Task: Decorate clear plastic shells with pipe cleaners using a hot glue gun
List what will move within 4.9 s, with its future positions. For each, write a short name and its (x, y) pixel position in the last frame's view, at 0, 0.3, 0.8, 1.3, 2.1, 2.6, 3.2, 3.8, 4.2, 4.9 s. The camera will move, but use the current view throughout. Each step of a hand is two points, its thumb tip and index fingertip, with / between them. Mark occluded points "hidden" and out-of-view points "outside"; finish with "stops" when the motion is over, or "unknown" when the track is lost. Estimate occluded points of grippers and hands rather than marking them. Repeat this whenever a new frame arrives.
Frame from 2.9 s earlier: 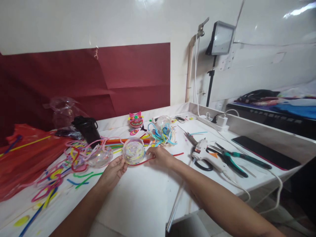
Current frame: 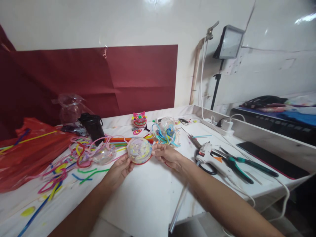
red pipe cleaner: (149, 159) (148, 158) (149, 158) (149, 158) (149, 158) (150, 158) (150, 157) (154, 168) stops
left hand: (134, 159)/(133, 157) (135, 159)/(133, 157) (134, 158)/(133, 158) (134, 159)/(133, 158) (134, 164)/(133, 159) (133, 161)/(131, 157) (131, 158)/(128, 158) (132, 160)/(125, 161) (132, 158)/(126, 160) (132, 158)/(128, 157)

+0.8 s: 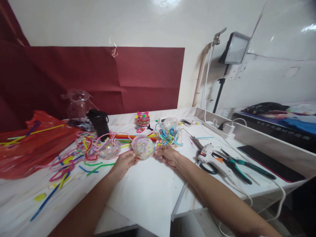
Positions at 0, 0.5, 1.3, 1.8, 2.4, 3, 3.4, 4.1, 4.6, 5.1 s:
clear plastic shell with pastel streaks: (144, 148) (144, 149) (143, 149) (144, 147) (144, 146) (144, 145) (144, 147) (142, 147) (140, 146) (136, 144)
red pipe cleaner: (153, 155) (153, 155) (153, 155) (154, 154) (154, 153) (158, 164) (158, 163) (157, 165) (159, 164) (151, 158)
left hand: (139, 154)/(138, 154) (139, 154)/(137, 154) (139, 160)/(137, 155) (137, 157)/(135, 153) (136, 154)/(133, 153) (137, 155)/(131, 156) (137, 153)/(132, 155) (138, 154)/(134, 152) (136, 153)/(132, 151) (131, 151)/(129, 149)
right hand: (154, 155)/(155, 151) (152, 154)/(155, 152) (153, 155)/(155, 152) (154, 153)/(156, 152) (154, 152)/(157, 150) (154, 150)/(156, 148) (153, 151)/(155, 149) (151, 151)/(153, 149) (147, 154)/(149, 150) (148, 161)/(149, 161)

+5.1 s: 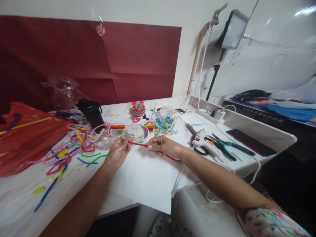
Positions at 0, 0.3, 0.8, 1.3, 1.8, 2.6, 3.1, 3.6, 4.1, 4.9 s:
clear plastic shell with pastel streaks: (133, 134) (135, 134) (135, 133) (139, 136) (141, 137) (143, 137) (146, 141) (148, 138) (146, 134) (140, 135)
red pipe cleaner: (150, 146) (147, 143) (146, 138) (141, 149) (135, 149) (156, 132) (158, 136) (160, 140) (141, 147) (152, 141)
left hand: (128, 140)/(126, 139) (127, 140)/(125, 140) (128, 139)/(125, 141) (133, 144)/(131, 142) (136, 144)/(131, 143) (136, 143)/(130, 146) (135, 145)/(130, 145) (133, 143)/(129, 144) stops
right hand: (147, 149)/(147, 149) (146, 144)/(150, 146) (149, 139)/(147, 140) (150, 138)/(149, 140) (150, 136)/(152, 139) (153, 135)/(155, 138) (154, 136)/(157, 139) (155, 136)/(159, 138) (156, 137)/(157, 136) (151, 136)/(154, 137)

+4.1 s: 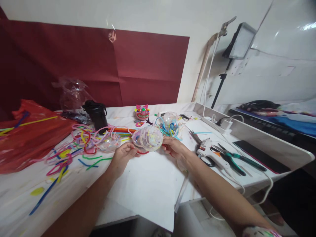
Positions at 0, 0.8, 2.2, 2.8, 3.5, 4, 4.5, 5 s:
clear plastic shell with pastel streaks: (151, 139) (144, 139) (143, 140) (141, 139) (139, 138) stops
red pipe cleaner: (145, 153) (156, 147) (154, 148) (153, 148) (151, 141) (149, 144) stops
left hand: (138, 148)/(134, 150) (137, 148)/(133, 149) (138, 148)/(130, 147) (136, 146)/(131, 142) (133, 144)/(129, 141) (132, 146)/(131, 140) (129, 147)/(130, 142) (128, 148)/(130, 140)
right hand: (160, 143)/(161, 142) (154, 141)/(158, 142) (153, 142)/(155, 144) (151, 143)/(152, 144) (152, 144)/(151, 141) (151, 143)/(150, 142) stops

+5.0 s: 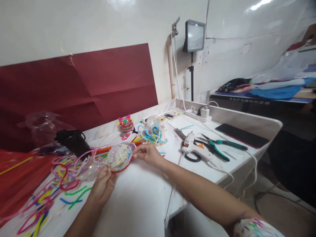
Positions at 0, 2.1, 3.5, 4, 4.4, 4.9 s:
clear plastic shell with pastel streaks: (119, 157) (133, 168) (132, 166) (132, 166) (133, 167) (134, 168)
red pipe cleaner: (130, 161) (125, 185) (127, 185) (127, 186) (128, 187) (130, 189)
pink decorated lion head ornament: (125, 124) hidden (119, 136) stops
left hand: (113, 170)/(112, 162) (124, 170)/(125, 171) (121, 169)/(124, 169) (122, 170)/(125, 169) (122, 171)/(125, 170) (123, 173)/(127, 171)

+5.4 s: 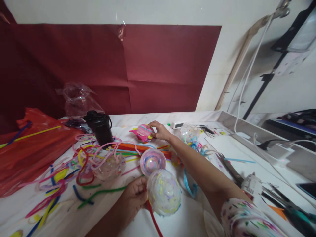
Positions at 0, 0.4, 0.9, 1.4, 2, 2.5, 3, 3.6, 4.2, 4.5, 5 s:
clear plastic shell with pastel streaks: (164, 192) (164, 193) (164, 193) (164, 193) (164, 193) (163, 193) (163, 193) (164, 192) (161, 186) (159, 179) (154, 171)
red pipe cleaner: (156, 224) (157, 225) (155, 223) (155, 223) (155, 223) (154, 223) (153, 221) (154, 222) (159, 233) outside outside
pink decorated lion head ornament: (144, 133) (145, 133) (148, 132) (148, 132) (148, 131) (149, 129) (152, 126) (150, 125) (149, 122) (152, 124) (158, 128)
left hand: (149, 194)/(150, 190) (149, 193)/(150, 190) (149, 194)/(151, 190) (149, 193)/(151, 190) (150, 193)/(151, 189) (151, 193)/(152, 190) (151, 193)/(152, 191) (151, 193)/(153, 190) (150, 188)/(151, 184) (148, 183)/(150, 175) (143, 180)/(143, 171)
right hand: (152, 135)/(147, 129) (154, 135)/(150, 129) (157, 133)/(156, 128) (154, 130)/(155, 128) (151, 131)/(155, 126) (155, 126)/(155, 124) (157, 122)/(158, 119) (151, 131)/(155, 120) (151, 129)/(153, 118) (153, 127)/(156, 118) (179, 182)/(161, 164)

